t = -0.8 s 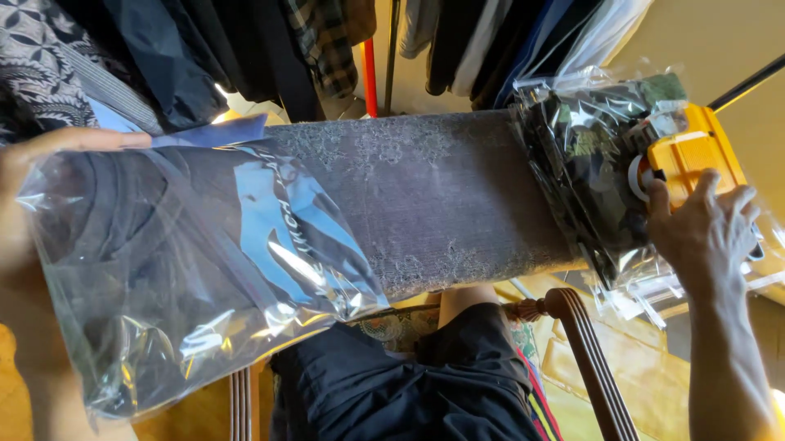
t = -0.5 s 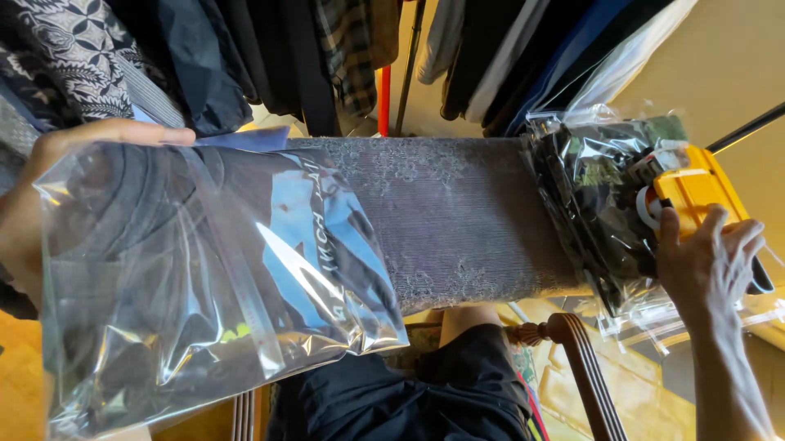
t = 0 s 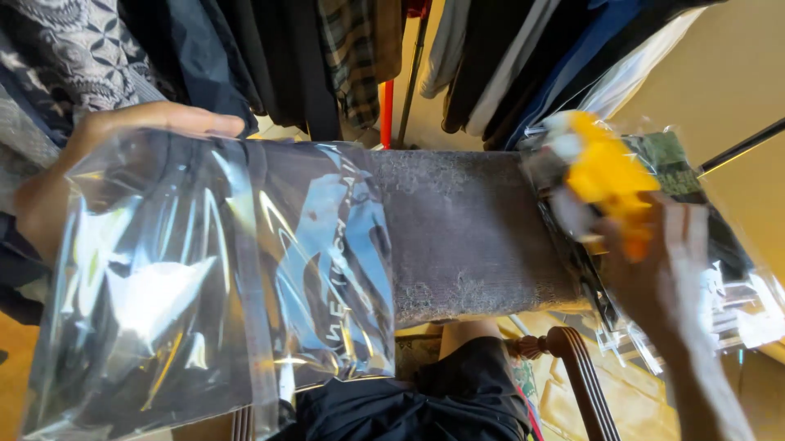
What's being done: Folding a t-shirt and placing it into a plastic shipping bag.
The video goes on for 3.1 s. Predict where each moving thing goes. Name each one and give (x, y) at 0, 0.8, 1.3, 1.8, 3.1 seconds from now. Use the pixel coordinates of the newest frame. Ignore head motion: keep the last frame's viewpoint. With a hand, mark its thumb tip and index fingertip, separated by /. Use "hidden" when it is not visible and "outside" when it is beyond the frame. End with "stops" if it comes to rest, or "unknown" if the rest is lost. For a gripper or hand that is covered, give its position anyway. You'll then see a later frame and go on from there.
bagged dark t-shirt with blue print: (221, 276) (537, 249) (652, 253) (647, 260) (633, 237)
yellow price label gun: (601, 178) (478, 223) (416, 245) stops
left hand: (37, 290)/(41, 275) (541, 175)/(565, 163) (623, 126)/(615, 127) (591, 192)/(577, 176) (608, 270)/(594, 194)
right hand: (604, 226)/(639, 206) (674, 298)/(579, 280) (727, 309)/(718, 308) (701, 327)/(683, 336) (632, 235)/(648, 206)

